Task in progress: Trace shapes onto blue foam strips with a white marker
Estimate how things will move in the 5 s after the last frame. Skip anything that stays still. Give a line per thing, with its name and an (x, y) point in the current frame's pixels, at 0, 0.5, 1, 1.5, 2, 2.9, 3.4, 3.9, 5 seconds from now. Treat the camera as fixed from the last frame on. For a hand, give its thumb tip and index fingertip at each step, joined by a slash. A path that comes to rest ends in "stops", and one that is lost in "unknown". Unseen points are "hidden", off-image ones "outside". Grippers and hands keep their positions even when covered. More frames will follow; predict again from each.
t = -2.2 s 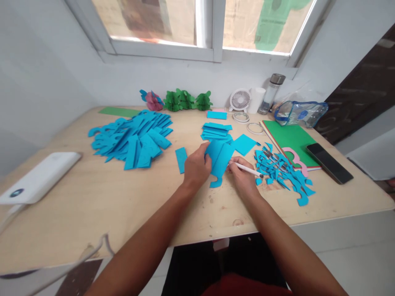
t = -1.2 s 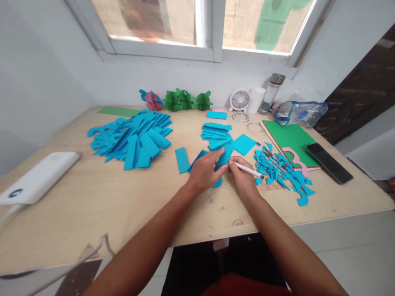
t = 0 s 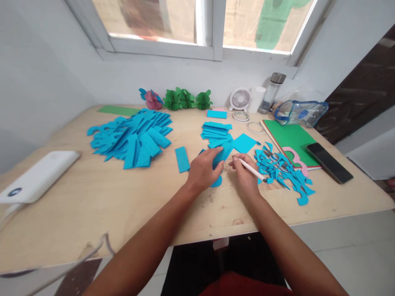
white marker: (252, 169) (247, 171) (247, 171) (248, 171) (254, 167) (247, 171) (245, 172) (238, 175) (227, 180)
folded blue strip: (225, 152) (227, 154) (227, 154) (228, 154) (233, 158) stops
folded blue strip: hidden hidden hidden hidden (216, 152) (224, 164) (223, 164) (217, 169) (205, 178)
left hand: (221, 161)/(223, 149) (224, 163)/(227, 151) (224, 164)/(227, 151) (220, 161)/(222, 149) (216, 157)/(216, 145) (211, 153)/(211, 144) (192, 162)/(194, 158) (194, 157)/(193, 151) (201, 173)/(205, 161)
right hand: (234, 157)/(232, 159) (230, 160)/(227, 162) (229, 160)/(227, 164) (231, 161)/(229, 163) (245, 154)/(244, 151) (232, 161)/(237, 155) (230, 163)/(234, 156) (223, 169)/(225, 161) (221, 174)/(217, 166)

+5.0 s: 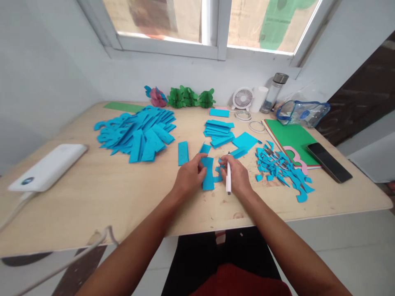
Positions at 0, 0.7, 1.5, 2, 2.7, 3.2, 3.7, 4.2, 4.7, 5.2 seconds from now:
white marker: (228, 176) (226, 183) (230, 190) (224, 189) (221, 188) (225, 190) (224, 192) (224, 191) (224, 192) (229, 188)
blue curved cutout template: (219, 174) (216, 177) (217, 180) (215, 179) (214, 178) (215, 183) (216, 183) (215, 183) (215, 183) (218, 183)
right hand: (223, 170)/(219, 162) (220, 176)/(214, 170) (227, 182)/(217, 177) (222, 180)/(213, 176) (220, 182)/(210, 177) (222, 183)/(211, 177) (222, 185)/(210, 179) (222, 185)/(209, 180) (221, 183)/(209, 178) (224, 181)/(213, 175)

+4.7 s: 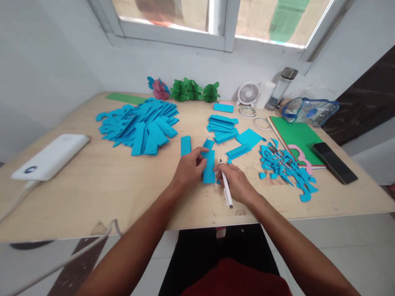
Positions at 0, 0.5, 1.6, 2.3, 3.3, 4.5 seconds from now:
white marker: (226, 188) (232, 185) (230, 187) (236, 190) (232, 195) (222, 186)
folded blue strip: (209, 167) (210, 168) (213, 179) (215, 175) (214, 175) (213, 180)
left hand: (204, 161)/(209, 153) (206, 161)/(210, 154) (214, 164)/(216, 160) (212, 173)/(216, 169) (213, 175)/(216, 173) (212, 173)/(215, 173)
right hand: (224, 180)/(212, 174) (226, 178)/(216, 171) (221, 179)/(210, 174) (229, 182)/(225, 174) (227, 189)/(223, 176) (225, 179)/(216, 171)

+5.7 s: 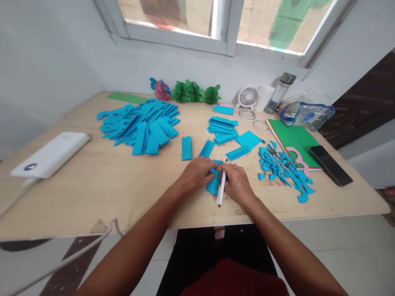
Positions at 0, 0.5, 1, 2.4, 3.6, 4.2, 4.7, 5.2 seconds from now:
white marker: (222, 186) (223, 187) (225, 187) (218, 186) (223, 193) (222, 194) (227, 199) (227, 199)
folded blue strip: (214, 181) (213, 181) (214, 181) (211, 180) (217, 171) stops
left hand: (212, 173)/(216, 173) (213, 173)/(216, 174) (212, 174)/(216, 172) (208, 171)/(215, 166) (215, 186)/(217, 175) (215, 186)/(218, 174) stops
right hand: (224, 177)/(216, 172) (224, 181)/(215, 175) (226, 179)/(218, 173) (221, 178)/(215, 174) (223, 184)/(216, 179) (222, 185)/(216, 181) (227, 191)/(221, 187) (226, 192)/(218, 187)

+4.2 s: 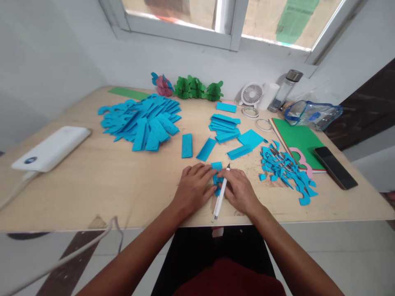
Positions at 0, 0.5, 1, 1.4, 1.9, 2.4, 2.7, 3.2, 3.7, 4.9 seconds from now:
right hand: (222, 184)/(216, 180) (227, 192)/(221, 186) (226, 192)/(217, 187) stops

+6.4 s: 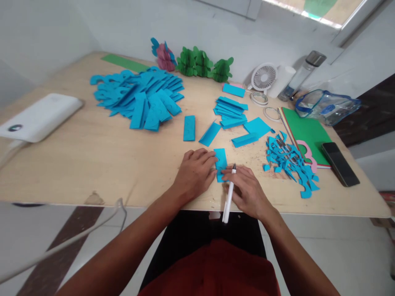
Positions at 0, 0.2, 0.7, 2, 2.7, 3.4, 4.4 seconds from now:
white marker: (230, 195) (230, 198) (230, 200) (230, 200) (225, 207) stops
right hand: (231, 187)/(220, 182) (230, 189)/(220, 184) (231, 191)/(222, 187) (231, 192)/(220, 186) (225, 198)/(214, 193) (227, 197)/(219, 192) (226, 197)/(218, 192)

